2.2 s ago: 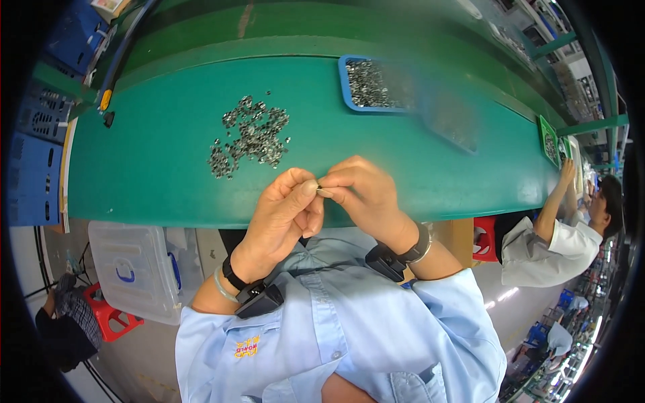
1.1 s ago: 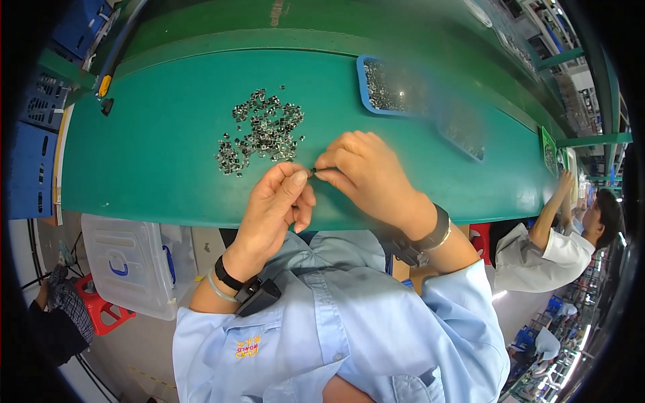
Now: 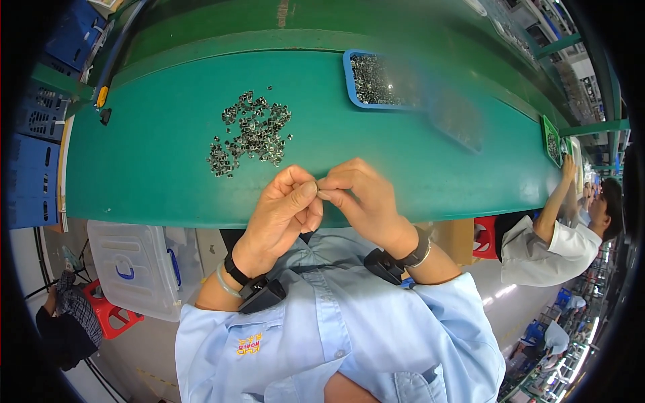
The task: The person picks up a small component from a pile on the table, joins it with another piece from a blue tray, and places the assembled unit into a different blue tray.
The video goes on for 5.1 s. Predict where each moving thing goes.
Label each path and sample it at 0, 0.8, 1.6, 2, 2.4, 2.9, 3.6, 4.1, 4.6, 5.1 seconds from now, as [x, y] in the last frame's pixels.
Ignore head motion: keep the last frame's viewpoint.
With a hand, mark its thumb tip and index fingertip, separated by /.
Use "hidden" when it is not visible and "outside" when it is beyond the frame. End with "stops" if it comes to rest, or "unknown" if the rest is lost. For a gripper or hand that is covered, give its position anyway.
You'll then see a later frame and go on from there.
small black metal component: hidden hidden hidden [294, 142] [315, 179] [320, 184] stops
left hand: [307, 181]/[312, 189] [308, 184]/[317, 186] [294, 190]/[303, 190] [286, 181]/[297, 182] [302, 172]/[316, 178] [309, 177]/[320, 187] [312, 172]/[321, 186] [312, 180]/[321, 192] stops
right hand: [321, 196]/[325, 186] [326, 198]/[328, 189] [382, 92]/[380, 82] [303, 145]/[298, 136] [323, 185]/[324, 174] [327, 191]/[329, 183] [330, 187]/[334, 179] [328, 195]/[332, 186] stops

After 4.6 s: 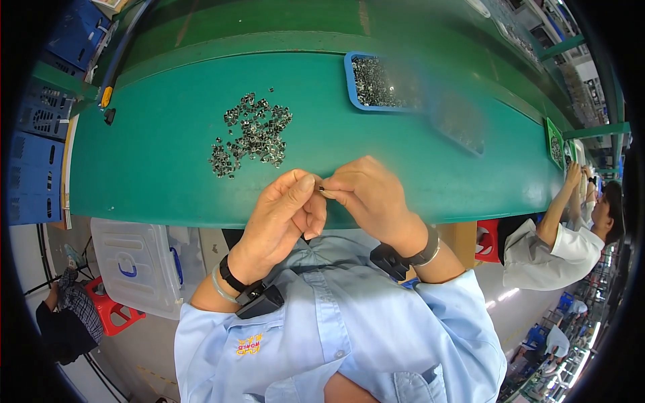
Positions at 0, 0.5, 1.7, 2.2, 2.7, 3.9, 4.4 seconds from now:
small black metal component: hidden hidden hidden hidden [313, 123] [320, 185] [318, 192]
left hand: [309, 178]/[319, 191] [311, 182]/[321, 190] [298, 178]/[308, 177] [282, 185]/[294, 183] [280, 184]/[292, 182] [308, 179]/[319, 182] [307, 182]/[313, 191]
right hand: [329, 194]/[330, 184] [329, 194]/[331, 188] [406, 103]/[408, 95] [316, 116]/[302, 110] [326, 125]/[322, 119] [328, 191]/[328, 181] [324, 199]/[326, 188]

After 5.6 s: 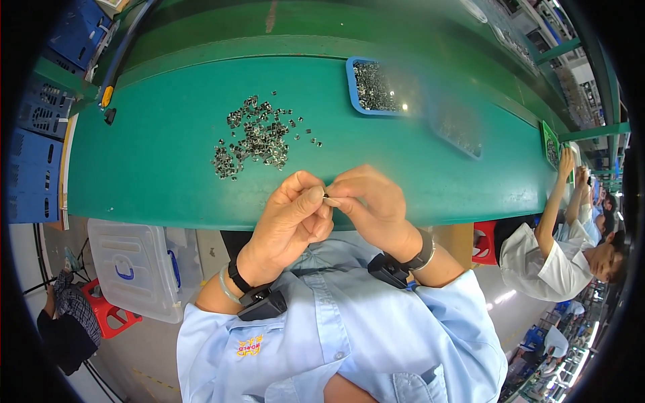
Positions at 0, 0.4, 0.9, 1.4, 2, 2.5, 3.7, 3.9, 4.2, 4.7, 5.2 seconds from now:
small black metal component: [319, 144] [319, 144] [318, 144] [318, 182] [320, 194] [320, 194] [327, 197] [323, 191] [325, 192] [333, 188] [329, 187]
left hand: [311, 187]/[322, 189] [302, 188]/[310, 192] [298, 187]/[306, 190] [309, 177]/[320, 182] [311, 188]/[319, 196] [309, 188]/[313, 194] [311, 188]/[325, 192] [313, 189]/[320, 192] [314, 189]/[319, 191] [316, 183]/[327, 192] [319, 181]/[325, 188]
right hand: [329, 201]/[332, 195] [399, 116]/[402, 108] [330, 147]/[329, 138] [328, 189]/[328, 177] [328, 201]/[331, 190] [326, 201]/[328, 190] [330, 202]/[334, 194] [332, 199]/[335, 191] [332, 200]/[334, 191] [336, 195]/[337, 184] [333, 193]/[335, 185]

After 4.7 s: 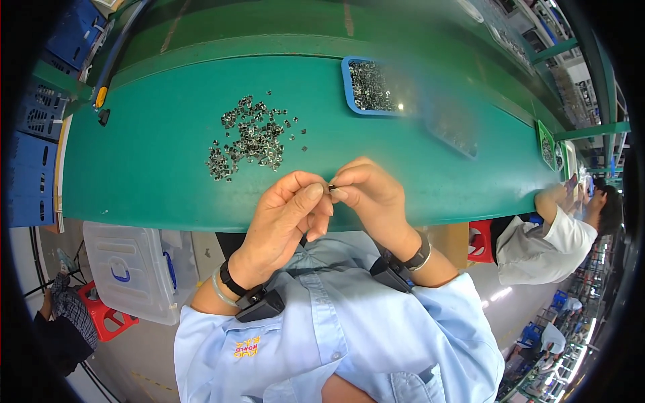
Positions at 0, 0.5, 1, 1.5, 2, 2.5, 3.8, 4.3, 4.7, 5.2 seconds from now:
small black metal component: [303, 131] [303, 131] [303, 131] [302, 129] [322, 163] [321, 180] [324, 189] stops
left hand: [314, 183]/[325, 192] [317, 180]/[322, 187] [298, 178]/[308, 179] [284, 180]/[296, 180] [303, 173]/[314, 174] [308, 172]/[318, 181] [312, 182]/[318, 187] [309, 181]/[319, 187] [315, 187]/[319, 190] [314, 188]/[318, 193]
right hand: [334, 194]/[335, 183] [331, 192]/[333, 185] [399, 117]/[404, 109] [313, 135]/[311, 125] [324, 176]/[317, 142] [328, 189]/[320, 168] [326, 194]/[329, 186] [330, 191]/[335, 183] [327, 196]/[329, 187] [330, 199]/[333, 186]

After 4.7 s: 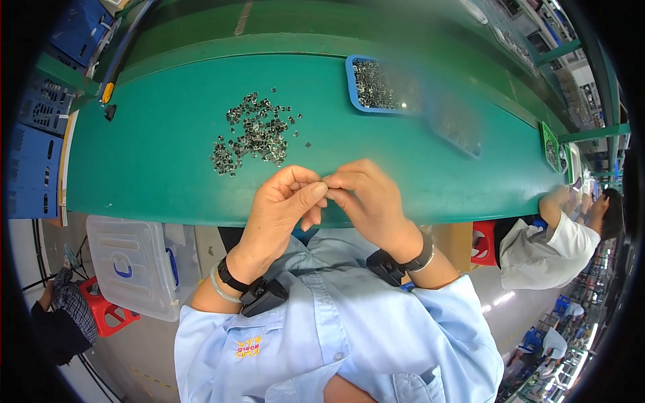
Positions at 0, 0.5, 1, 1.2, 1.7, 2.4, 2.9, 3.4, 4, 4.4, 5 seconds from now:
small black metal component: [307, 145] [307, 145] [307, 145] [307, 145] [307, 145] [307, 145] [307, 145] [304, 147] [322, 185] [327, 185] [330, 185]
left hand: [317, 182]/[322, 186] [316, 184]/[321, 189] [318, 181]/[323, 188] [315, 177]/[323, 187] [314, 177]/[322, 187] [320, 177]/[330, 185] [292, 175]/[302, 174] [286, 178]/[295, 177] [310, 179]/[320, 185] [316, 181]/[324, 188] [320, 181]/[322, 188]
right hand: [329, 192]/[331, 183] [332, 196]/[335, 182] [332, 193]/[334, 181] [333, 193]/[336, 181] [334, 194]/[338, 182] [333, 196]/[337, 188] [399, 107]/[402, 101] [314, 153]/[314, 143] [326, 193]/[328, 182] [335, 194]/[338, 187] [333, 194]/[336, 185]

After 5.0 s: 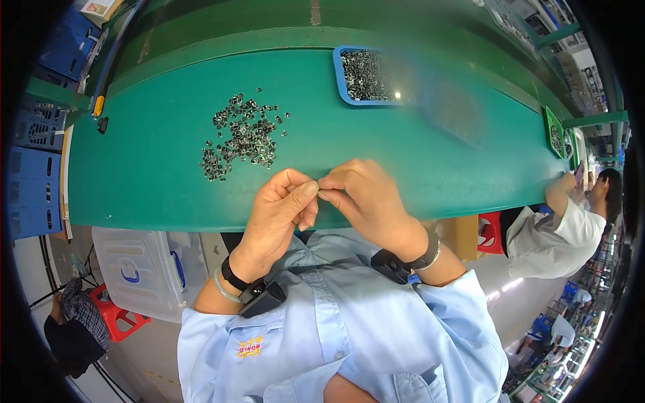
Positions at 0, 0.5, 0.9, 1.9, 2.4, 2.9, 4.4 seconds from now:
small black metal component: [287, 115] [287, 115] [287, 115] [289, 113] [302, 171] [316, 189] [320, 190]
left hand: [309, 182]/[312, 189] [301, 187]/[316, 191] [300, 185]/[315, 187] [282, 178]/[293, 185] [293, 168]/[305, 171] [303, 183]/[316, 187] [299, 184]/[316, 190]
right hand: [325, 195]/[326, 186] [321, 203]/[326, 193] [321, 201]/[323, 193] [300, 116]/[297, 108] [313, 176]/[312, 164] [323, 194]/[326, 184] [325, 197]/[328, 186]

